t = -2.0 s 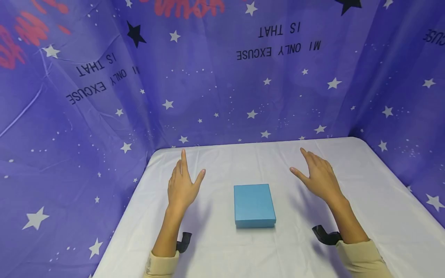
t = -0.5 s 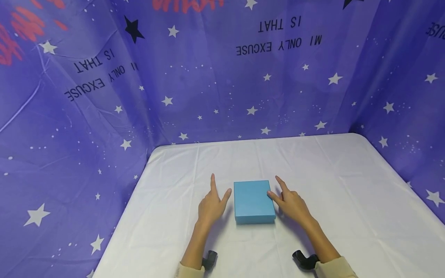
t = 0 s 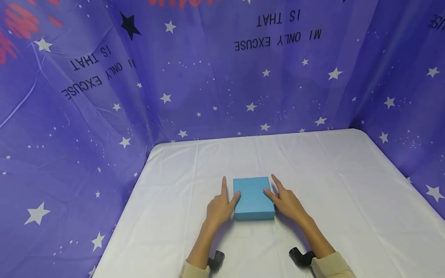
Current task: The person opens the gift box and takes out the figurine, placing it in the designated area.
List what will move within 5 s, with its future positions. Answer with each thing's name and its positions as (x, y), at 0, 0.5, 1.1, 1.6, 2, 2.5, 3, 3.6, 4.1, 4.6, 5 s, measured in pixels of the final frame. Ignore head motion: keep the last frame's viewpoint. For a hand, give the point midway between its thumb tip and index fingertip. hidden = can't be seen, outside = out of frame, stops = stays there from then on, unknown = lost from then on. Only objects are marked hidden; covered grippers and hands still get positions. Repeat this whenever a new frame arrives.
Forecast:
blue gift box lid: (253, 195) (253, 195) (253, 195) (253, 194) (254, 192) (254, 188) (253, 181) (249, 171) (249, 162) stops
left hand: (230, 186) (235, 188) (236, 188) (236, 187) (237, 184) (238, 179) (236, 174) (233, 170) (235, 168) (229, 166) (225, 166)
right hand: (268, 184) (265, 185) (265, 186) (265, 185) (266, 183) (267, 177) (267, 170) (265, 164) (267, 161) stops

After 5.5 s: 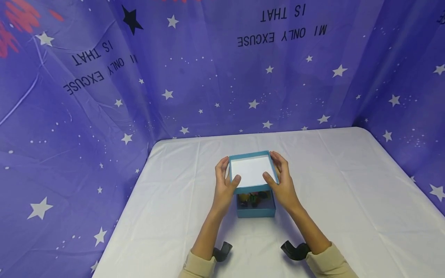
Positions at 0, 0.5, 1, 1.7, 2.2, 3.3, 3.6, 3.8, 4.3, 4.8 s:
blue gift box lid: (252, 171) (252, 172) (244, 172) (214, 176) (202, 189) (211, 200) stops
left hand: (232, 166) (233, 167) (223, 169) (200, 180) (190, 191) (199, 203) (199, 202) (199, 202) (202, 186) (233, 184)
right hand: (269, 163) (266, 165) (258, 167) (227, 179) (213, 190) (218, 203) (219, 202) (218, 202) (213, 194) (254, 185)

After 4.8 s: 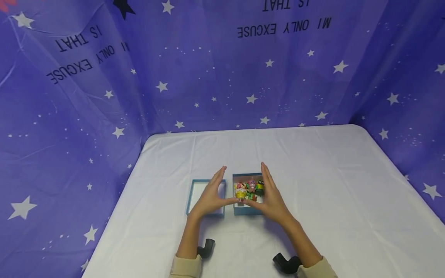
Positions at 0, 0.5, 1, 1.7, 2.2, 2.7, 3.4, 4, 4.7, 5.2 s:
pink and green figurine: (252, 185) (252, 185) (252, 185) (252, 185) (252, 185) (253, 185) (254, 184) (256, 184) (264, 178) (282, 175)
left hand: (230, 182) (238, 194) unknown
right hand: (252, 184) (263, 195) (263, 196) (258, 186) (253, 185) (252, 187) (253, 187) (254, 186) (264, 181) (282, 177)

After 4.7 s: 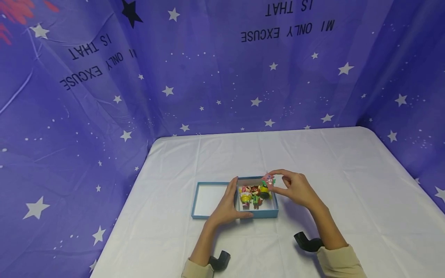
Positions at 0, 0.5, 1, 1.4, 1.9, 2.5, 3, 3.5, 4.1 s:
pink and green figurine: (268, 180) (287, 178) (286, 183) stops
right hand: (268, 183) (286, 180) (286, 185) (288, 187) (288, 188) (288, 188) (288, 187) (283, 179) (267, 185)

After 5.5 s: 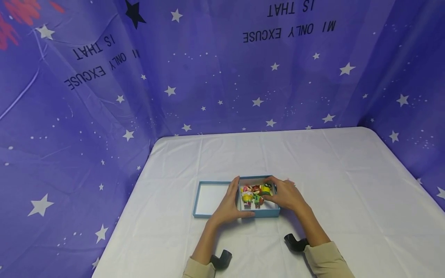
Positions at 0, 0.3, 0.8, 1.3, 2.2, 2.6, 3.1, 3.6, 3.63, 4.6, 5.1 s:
yellow minion figurine: (266, 189) (266, 190) (266, 190) (267, 190) (267, 191) (266, 189) (262, 188) (269, 180) (270, 180) (306, 172) (311, 177)
right hand: (263, 190) (263, 190) (265, 191) (266, 193) (266, 192) (266, 191) (262, 190) (269, 183) (270, 182) (307, 174) (312, 179)

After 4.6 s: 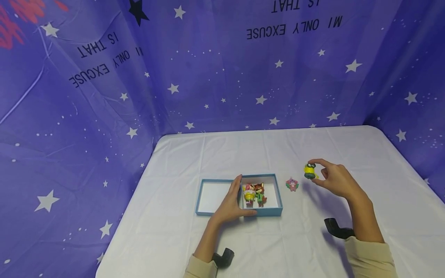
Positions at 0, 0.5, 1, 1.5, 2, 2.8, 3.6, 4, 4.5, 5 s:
yellow minion figurine: (310, 171) (315, 176) (313, 180) stops
right hand: (310, 173) (316, 178) (314, 182) (314, 183) (313, 183) (311, 179) (301, 170) (275, 172) (255, 183) (248, 190)

